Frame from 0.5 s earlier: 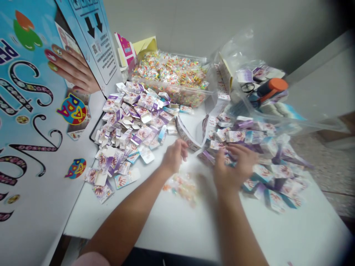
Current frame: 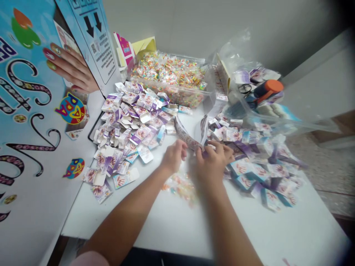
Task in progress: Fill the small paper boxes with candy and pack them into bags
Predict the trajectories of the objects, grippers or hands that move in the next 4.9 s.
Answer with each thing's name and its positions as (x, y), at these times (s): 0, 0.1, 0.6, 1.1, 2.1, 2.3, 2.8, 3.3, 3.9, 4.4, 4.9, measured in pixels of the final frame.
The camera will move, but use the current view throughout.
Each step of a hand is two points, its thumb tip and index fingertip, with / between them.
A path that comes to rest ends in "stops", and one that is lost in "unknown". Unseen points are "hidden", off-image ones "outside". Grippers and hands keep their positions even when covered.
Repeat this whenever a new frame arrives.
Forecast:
nail sticker strip: (191, 142) (196, 141) (217, 156) (191, 163) (193, 152) (213, 153) (218, 153) (217, 153) (215, 149) (211, 149) (207, 149)
small printed paper box: hidden hidden hidden hidden hidden hidden (170, 130) (171, 132) (172, 136) (182, 136) (182, 144)
left hand: (178, 140)/(187, 150) (178, 140)/(187, 150) (199, 156)/(196, 157) (192, 150)/(194, 154) (196, 155)/(186, 149) (191, 148)/(190, 146) (179, 149)/(175, 137) (181, 149)/(177, 140) (177, 150)/(177, 141) (182, 145)/(177, 128) (187, 149)/(183, 133)
right hand: (200, 147)/(201, 152) (208, 149)/(209, 151) (229, 154)/(237, 147) (196, 155)/(199, 149) (197, 158)/(192, 149) (218, 158)/(215, 152) (219, 159)/(210, 157) (218, 160)/(211, 157) (215, 156)/(206, 152) (189, 175)/(190, 181) (191, 170)/(190, 175)

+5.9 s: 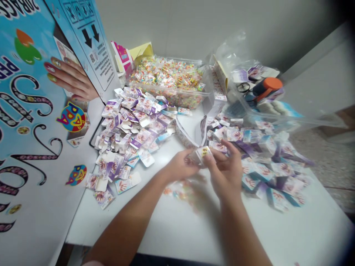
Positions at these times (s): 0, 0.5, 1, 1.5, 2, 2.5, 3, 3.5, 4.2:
nail sticker strip: (204, 153) (197, 156) (202, 155) (196, 156) (191, 153) hidden hidden hidden hidden
small printed paper box: (192, 158) (191, 162) (194, 162) (192, 161) (189, 157) (191, 159) (187, 151) (185, 153) (186, 160)
left hand: (205, 169)/(204, 161) (200, 173)/(200, 167) (205, 172)/(207, 164) (203, 167)/(202, 162) (200, 162)/(199, 156) (198, 164)/(198, 156) (197, 158)/(194, 152) (187, 154)/(188, 160) (187, 144)/(196, 155)
right hand: (207, 157)/(220, 140) (205, 157)/(199, 153) (200, 159)/(204, 152) (200, 158)/(201, 158) (197, 160)/(193, 153) (195, 162)/(188, 164) (193, 162)/(191, 154) (189, 164)/(186, 159) (190, 160)/(188, 162)

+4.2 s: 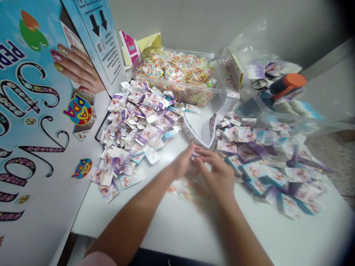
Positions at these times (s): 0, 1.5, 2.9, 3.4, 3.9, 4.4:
nail sticker strip: hidden hidden (199, 143) (212, 156) (223, 151) (202, 154)
left hand: (195, 142)/(204, 154) (196, 153)/(195, 159) (186, 141)/(185, 146) (201, 153)/(198, 143) (208, 155)/(203, 161) (206, 152)/(203, 147)
right hand: (197, 159)/(195, 161) (191, 166)/(193, 162) (204, 150)/(210, 152) (225, 158)/(230, 160) (230, 153)/(227, 151) (214, 158)/(203, 152)

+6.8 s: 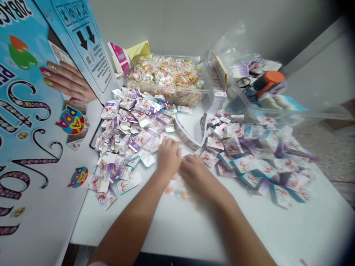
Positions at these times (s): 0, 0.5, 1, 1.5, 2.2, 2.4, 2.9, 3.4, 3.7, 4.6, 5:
nail sticker strip: hidden (197, 151) (214, 154) (196, 149) (200, 153) (200, 154) hidden hidden hidden hidden hidden
small blue and white paper box: (173, 143) (177, 139) (194, 153) (192, 155) (198, 155) (197, 157) (193, 155) (192, 155) (191, 154) (192, 156) (191, 160)
left hand: (180, 148)/(182, 144) (177, 148)/(176, 136) (196, 165)/(192, 139) (193, 160)/(195, 143) (198, 164)/(196, 167) (197, 161)/(193, 157) (199, 164)/(193, 154) (194, 163)/(192, 158) (194, 161)/(192, 158) (201, 162)/(199, 152) (188, 149)/(192, 158)
right hand: (182, 170)/(180, 173) (200, 154)/(199, 152) (209, 153)/(218, 146) (201, 158)/(198, 150) (195, 162)/(198, 142) (196, 159)/(203, 143) (194, 161)/(189, 161) (191, 159)/(187, 159) (192, 159)/(192, 160) (196, 159)/(192, 153) (199, 159)/(198, 154)

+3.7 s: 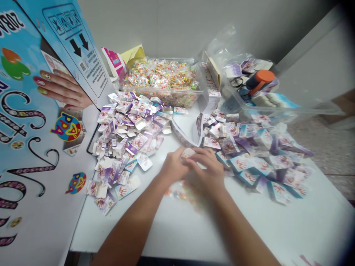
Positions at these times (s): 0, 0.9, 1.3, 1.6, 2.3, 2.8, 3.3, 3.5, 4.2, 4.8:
small blue and white paper box: (187, 155) (189, 157) (188, 161) (185, 163) (186, 164) (183, 162) (244, 147) (252, 130) stops
left hand: (192, 162)/(190, 159) (198, 163)/(196, 153) (185, 150)/(190, 159) (185, 149)/(190, 157) (175, 141)/(193, 154) (177, 143)/(191, 156) (180, 147)/(178, 148) (179, 150)/(174, 143) (179, 153)/(180, 149) (180, 156)/(187, 157)
right hand: (189, 160)/(189, 161) (193, 160)/(189, 155) (195, 160)/(195, 155) (188, 161)/(184, 155) (190, 160)/(190, 162) (185, 162)/(181, 155) (252, 145)/(256, 146) (256, 147)/(260, 150) (197, 152)/(200, 148) (189, 160)/(191, 155)

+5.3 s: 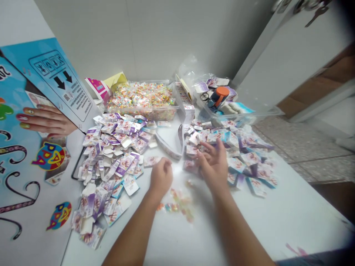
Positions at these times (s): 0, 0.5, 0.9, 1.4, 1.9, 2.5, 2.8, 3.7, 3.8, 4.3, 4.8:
nail sticker strip: hidden (171, 151) (171, 152) (175, 158) (187, 162) (178, 164) (179, 167) (186, 164) (173, 171) (163, 178) (172, 176)
left hand: (167, 167)/(171, 166) (167, 166)/(172, 166) (168, 166)/(172, 166) (165, 165)/(166, 159) (174, 164)/(173, 173) (177, 167)/(179, 162) (181, 169)/(178, 162) (159, 160)/(160, 161) (157, 163)/(159, 157) (147, 158)/(148, 150) (156, 167)/(163, 154)
right hand: (202, 152)/(220, 137) (177, 160)/(182, 156) (178, 158)/(181, 160) (184, 166)/(187, 168) (197, 163)/(196, 159) (181, 164)/(183, 160) (188, 159)/(191, 166) (188, 168)/(185, 160) (176, 178)/(170, 177) (165, 196)/(164, 196) (174, 179)/(176, 181)

